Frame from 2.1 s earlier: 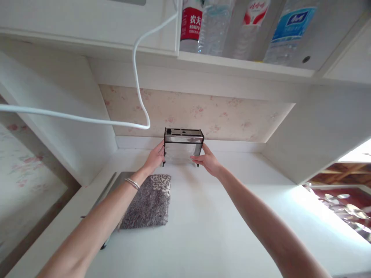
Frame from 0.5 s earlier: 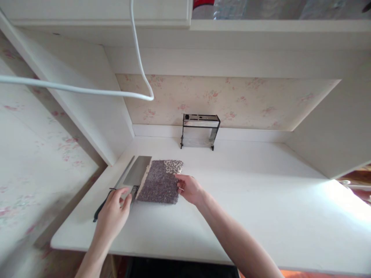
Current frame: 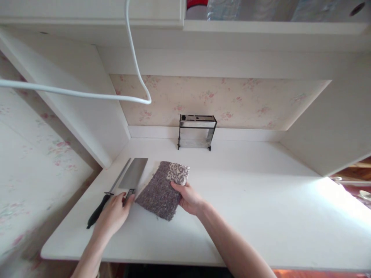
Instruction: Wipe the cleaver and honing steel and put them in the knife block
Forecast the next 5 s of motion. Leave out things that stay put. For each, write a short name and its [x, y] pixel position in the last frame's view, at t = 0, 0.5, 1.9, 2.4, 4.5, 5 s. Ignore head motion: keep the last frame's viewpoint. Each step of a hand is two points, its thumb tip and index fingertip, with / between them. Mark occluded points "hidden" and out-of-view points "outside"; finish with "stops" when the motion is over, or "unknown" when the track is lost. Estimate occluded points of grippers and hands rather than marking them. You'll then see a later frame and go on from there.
gray-brown patterned cloth: [164, 189] [192, 176] hidden [200, 181] [201, 181] [206, 175]
cleaver with dark handle: [132, 181] [142, 180] [194, 166] [200, 169] [198, 161] [192, 172]
left hand: [133, 197]/[128, 196] [146, 193]/[141, 197] [189, 204]/[195, 195] [187, 204]/[191, 198] [186, 191]/[188, 200] [181, 184]/[184, 195]
right hand: [171, 183]/[170, 179] [198, 177]/[196, 173] unknown

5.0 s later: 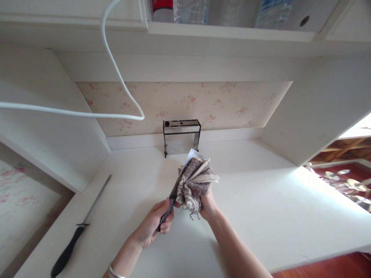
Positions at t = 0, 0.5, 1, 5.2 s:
gray-brown patterned cloth: [195, 184] [208, 179] [215, 177] hidden
cleaver with dark handle: [178, 186] [181, 202] [181, 205] [185, 200]
honing steel with black handle: [85, 222] [85, 222] [85, 222] [143, 214]
left hand: [169, 199]/[173, 211] [168, 207]/[174, 218] [167, 210]/[169, 223] unknown
right hand: [190, 186]/[192, 174] [202, 179]/[203, 170] [209, 176]/[210, 168] [122, 263]/[133, 265]

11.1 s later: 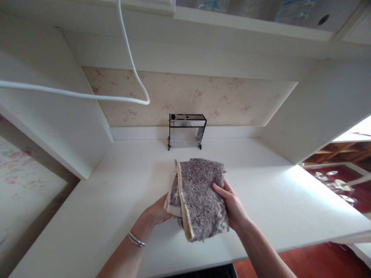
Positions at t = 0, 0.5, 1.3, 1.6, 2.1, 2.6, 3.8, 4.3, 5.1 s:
gray-brown patterned cloth: [199, 198] [256, 198] [253, 195] stops
cleaver with dark handle: hidden [206, 182] [206, 182] [205, 181] [217, 150] [226, 97] [209, 104] [200, 119] [201, 114]
left hand: [186, 211]/[188, 192] [180, 186]/[179, 181] [180, 186]/[179, 185] [180, 186]/[181, 186] [179, 185]/[179, 185] [179, 185]/[179, 185] [179, 184]/[179, 183] [179, 184]/[180, 184] [178, 185]/[183, 186]
right hand: [215, 184]/[214, 172] [260, 184]/[258, 180] [226, 199]/[211, 195] [226, 198]/[212, 200] [224, 150]/[224, 149] [245, 94]/[243, 93] [220, 94]/[220, 96] [199, 113]/[200, 113] [204, 147]/[203, 147]

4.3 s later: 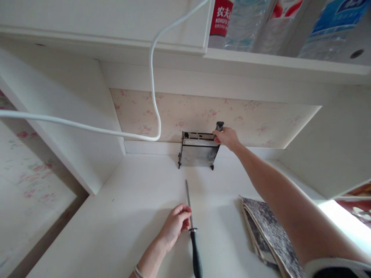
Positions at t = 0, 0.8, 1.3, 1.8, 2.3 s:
honing steel with black handle: [192, 227] [192, 227] [188, 228] [199, 127] [198, 107]
left hand: [192, 214]/[192, 213] [191, 216]/[196, 218] [196, 240]/[201, 255] [211, 130]/[208, 129] [205, 103]/[202, 103]
right hand: [214, 133]/[215, 134] [221, 173]/[219, 171] [220, 200]/[217, 200] [220, 200]/[216, 201] [218, 199]/[214, 202]

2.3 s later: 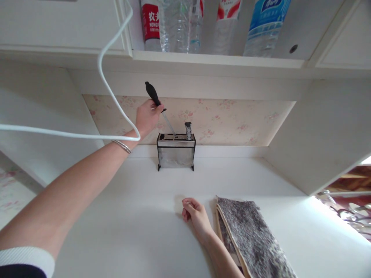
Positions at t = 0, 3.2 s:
metal knife block with black frame: [176, 152] [232, 166]
cleaver with dark handle: [189, 135] [257, 149]
honing steel with black handle: [161, 109] [238, 148]
left hand: [163, 105]/[162, 105] [209, 187]/[209, 169]
right hand: [184, 201]/[182, 204] [245, 182]/[252, 169]

